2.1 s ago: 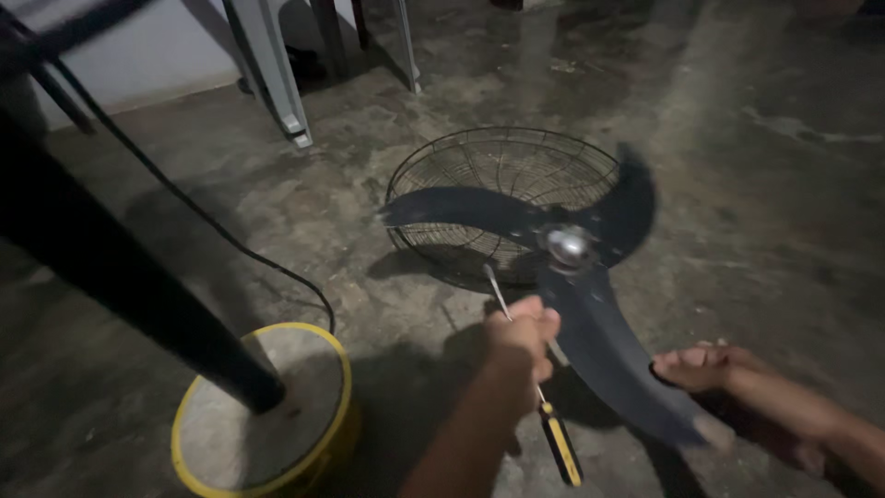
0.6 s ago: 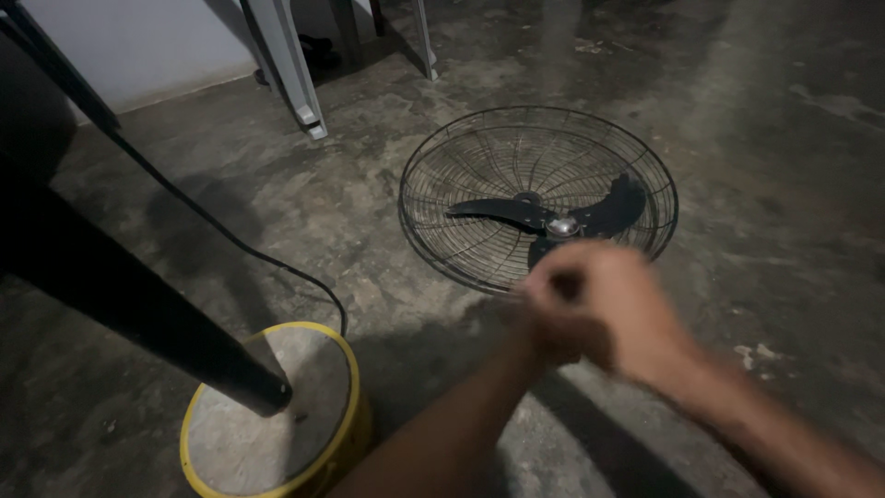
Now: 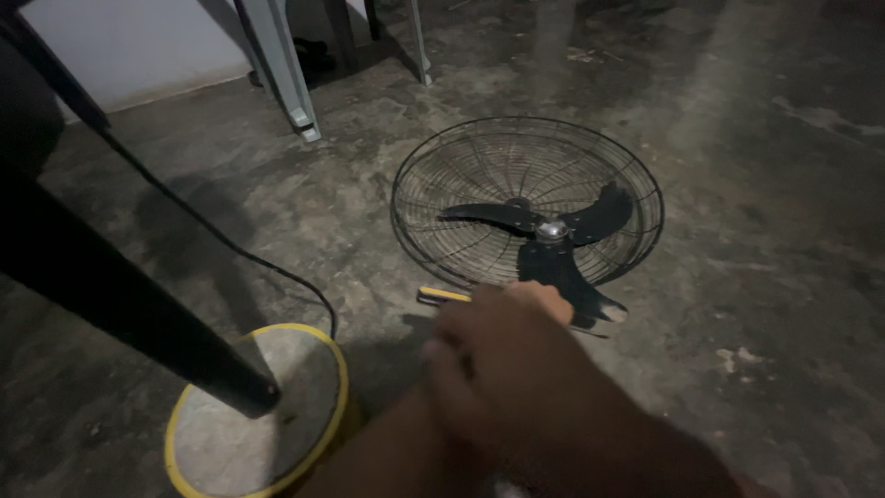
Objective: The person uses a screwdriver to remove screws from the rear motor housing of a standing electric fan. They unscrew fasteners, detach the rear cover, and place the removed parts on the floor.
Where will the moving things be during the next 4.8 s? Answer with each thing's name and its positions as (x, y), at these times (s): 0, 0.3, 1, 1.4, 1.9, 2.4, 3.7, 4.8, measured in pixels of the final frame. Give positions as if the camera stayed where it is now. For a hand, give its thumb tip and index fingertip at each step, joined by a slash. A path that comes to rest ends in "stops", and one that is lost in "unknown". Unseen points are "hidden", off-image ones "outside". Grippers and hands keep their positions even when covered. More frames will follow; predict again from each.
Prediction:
screwdriver with yellow and black handle: (477, 302) (457, 283) (450, 244) (534, 38) hidden hidden hidden hidden
left hand: (549, 337)/(540, 328) (528, 335)/(520, 324) (532, 268)/(525, 252) (549, 83)/(539, 123) unknown
right hand: (440, 356)/(440, 352) (445, 317)/(454, 325) (468, 259)/(452, 248) outside unknown

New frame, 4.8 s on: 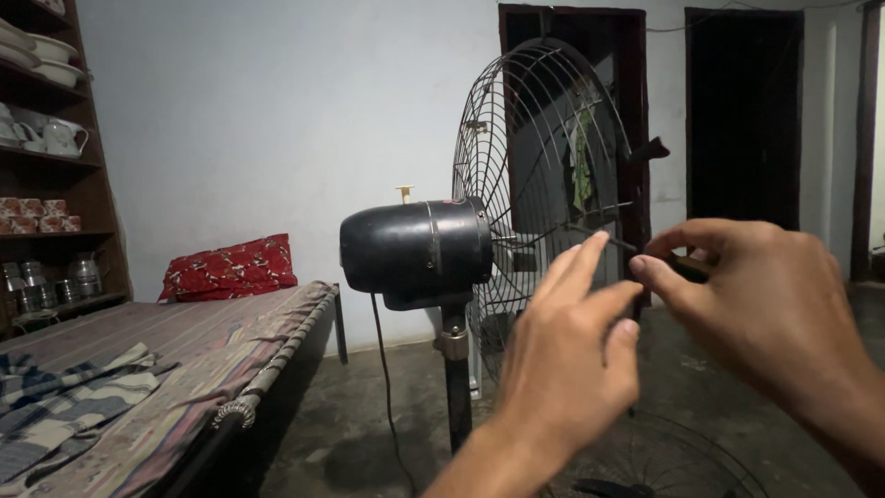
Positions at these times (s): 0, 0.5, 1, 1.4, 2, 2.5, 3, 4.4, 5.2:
screwdriver with yellow and black handle: (637, 252) (670, 236) (548, 266) (558, 263) (579, 268) (548, 250) (583, 241) (493, 349) (496, 323)
black standing fan with rear wire guard: (436, 252) (436, 252) (423, 237) (424, 247) (413, 242) (413, 253) (410, 252) (415, 228) (414, 244)
left hand: (628, 329)/(630, 287) (481, 279)/(477, 255) (444, 268)/(436, 247) (454, 258)/(434, 214) (461, 259)/(437, 196) (461, 265)/(436, 205) (450, 279)/(429, 202) (427, 271)/(435, 193) (382, 241)/(316, 224)
right hand: (647, 273)/(673, 257) (692, 259)/(707, 250) (588, 329)/(573, 293) (595, 323)/(579, 267) (600, 287)/(603, 273) (561, 263)/(570, 247) (586, 249)/(602, 233) (508, 366)/(504, 360) (519, 346)/(512, 343)

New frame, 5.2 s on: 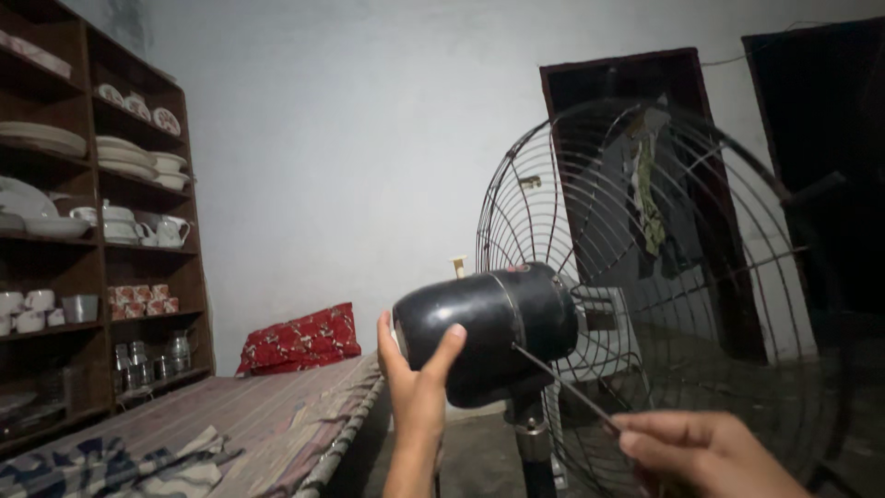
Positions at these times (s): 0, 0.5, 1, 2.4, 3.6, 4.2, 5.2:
screwdriver with yellow and black handle: (597, 411) (603, 424) (607, 407) (617, 407) (654, 395) (662, 401) (640, 462)
left hand: (459, 328)/(387, 309) (453, 336)/(397, 322) (457, 341)/(399, 324) (508, 381)/(481, 301) (550, 356)/(545, 269) (566, 360)/(547, 270) (570, 357)/(571, 358)
right hand: (633, 444)/(622, 436) (620, 451)/(613, 431) (633, 425)/(621, 425) (635, 426)/(642, 422) (675, 410)/(677, 404) (685, 415)/(684, 407) (639, 486)/(639, 450)

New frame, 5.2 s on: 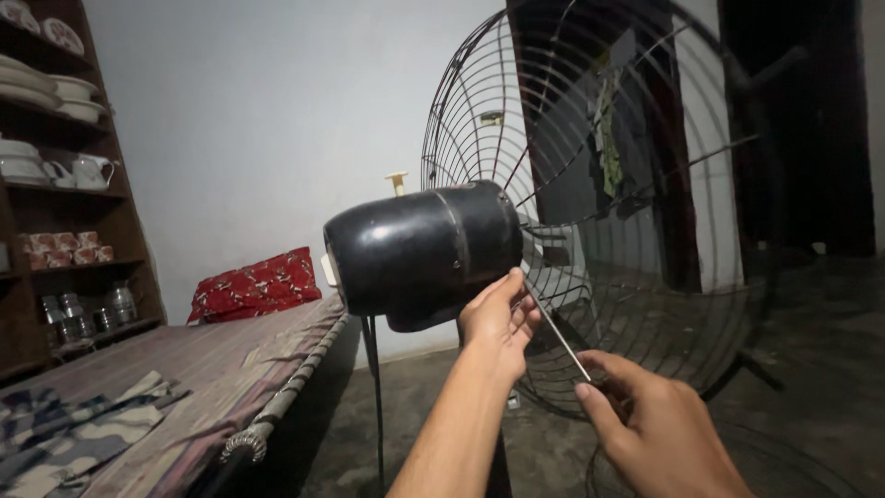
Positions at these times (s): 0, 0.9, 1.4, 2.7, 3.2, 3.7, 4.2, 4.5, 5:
screwdriver with yellow and black handle: (581, 368) (582, 380) (584, 381) (589, 375) (588, 375) (591, 376) (601, 376) (599, 373) (587, 378)
right hand: (578, 390)/(580, 357) (584, 407)/(597, 380) (610, 399)/(584, 430) (613, 396)/(603, 423) (603, 394)/(600, 429) (609, 390)/(605, 419) (635, 383)/(615, 416) (630, 375)/(598, 404) (610, 382)/(587, 413)

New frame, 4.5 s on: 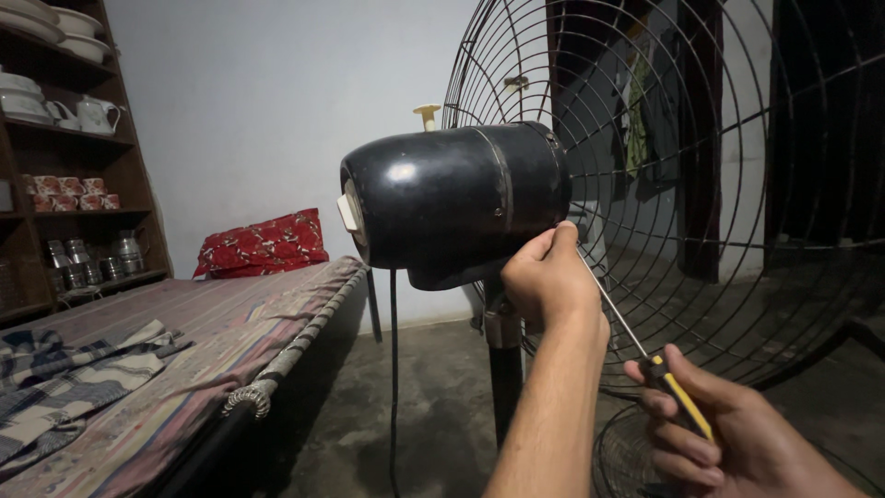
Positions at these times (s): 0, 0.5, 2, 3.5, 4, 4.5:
screwdriver with yellow and black handle: (640, 347) (631, 351) (639, 345) (620, 344) (621, 349) (621, 354)
left hand: (569, 222)/(570, 229) (562, 222)/(569, 229) (572, 279)/(540, 252) (578, 275)/(540, 250) (576, 270)/(537, 246) (549, 237)/(552, 259)
right hand: (676, 351)/(635, 379) (657, 356)/(627, 387) (671, 356)/(646, 379) (653, 362)/(636, 367) unknown

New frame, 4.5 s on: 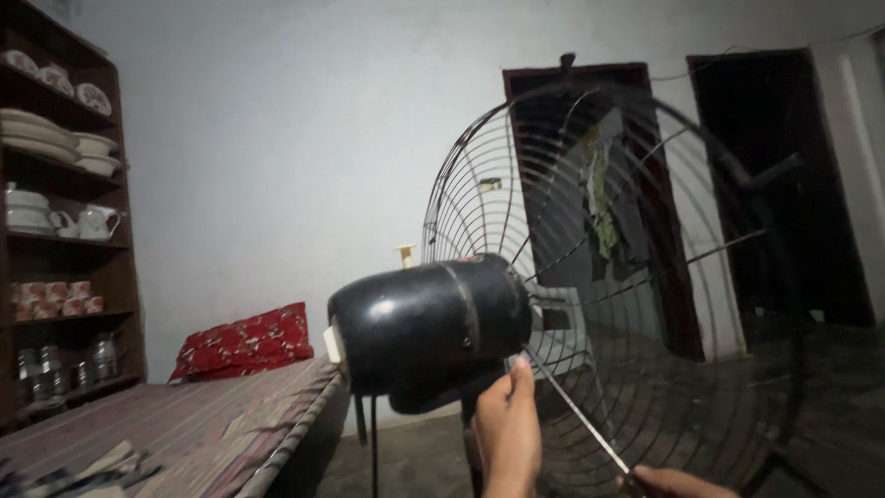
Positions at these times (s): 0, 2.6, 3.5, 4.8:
left hand: (521, 358)/(527, 375) (518, 347)/(516, 371) (546, 375)/(538, 377) (576, 387)/(528, 367)
right hand: (653, 479)/(633, 474) (630, 454)/(616, 461) (650, 477)/outside (633, 473)/(620, 460)

